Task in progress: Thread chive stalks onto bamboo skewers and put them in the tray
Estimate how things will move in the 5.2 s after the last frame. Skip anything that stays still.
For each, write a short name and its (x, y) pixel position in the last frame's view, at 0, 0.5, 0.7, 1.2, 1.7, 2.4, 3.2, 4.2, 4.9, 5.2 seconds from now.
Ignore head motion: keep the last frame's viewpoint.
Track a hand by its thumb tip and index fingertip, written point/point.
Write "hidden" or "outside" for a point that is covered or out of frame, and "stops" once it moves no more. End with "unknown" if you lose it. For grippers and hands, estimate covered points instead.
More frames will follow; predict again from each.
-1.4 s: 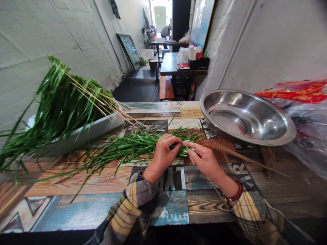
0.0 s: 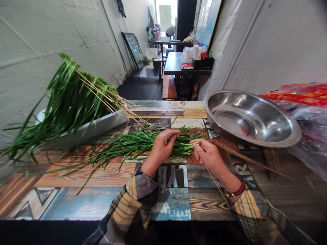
bamboo skewer with chives: (211, 174) (207, 186) (208, 186) (211, 175) (211, 175) (210, 175) (210, 175) (209, 174) (216, 167) (219, 169)
left hand: (176, 135)/(181, 135) (181, 140)/(187, 139) (179, 135)/(182, 135) (185, 133)/(186, 136) (189, 139)/(189, 141) (188, 140)/(189, 142) (190, 142)/(191, 146) (188, 138)/(185, 146) (193, 161)/(201, 154) (198, 158)/(199, 156)
right hand: (193, 145)/(190, 145) (187, 163)/(184, 163) (188, 162)/(185, 162) (196, 146)/(190, 144) (196, 146)/(189, 143) (195, 147)/(188, 143) (195, 146)/(192, 140) (192, 147)/(192, 151) (202, 138)/(201, 141) (205, 139)/(203, 144)

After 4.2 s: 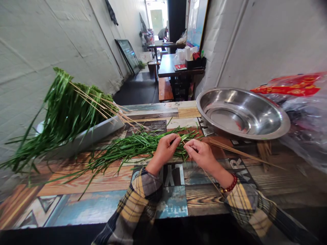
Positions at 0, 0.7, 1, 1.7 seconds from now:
bamboo skewer with chives: (203, 171) (210, 164) (212, 165) (220, 166)
left hand: (181, 138)/(179, 146) (188, 159)/(195, 153) (192, 156)/(194, 154) (112, 129)/(113, 127)
right hand: (186, 147)/(186, 150) (195, 136)/(194, 140) (197, 138)/(196, 142) (204, 137)/(200, 141)

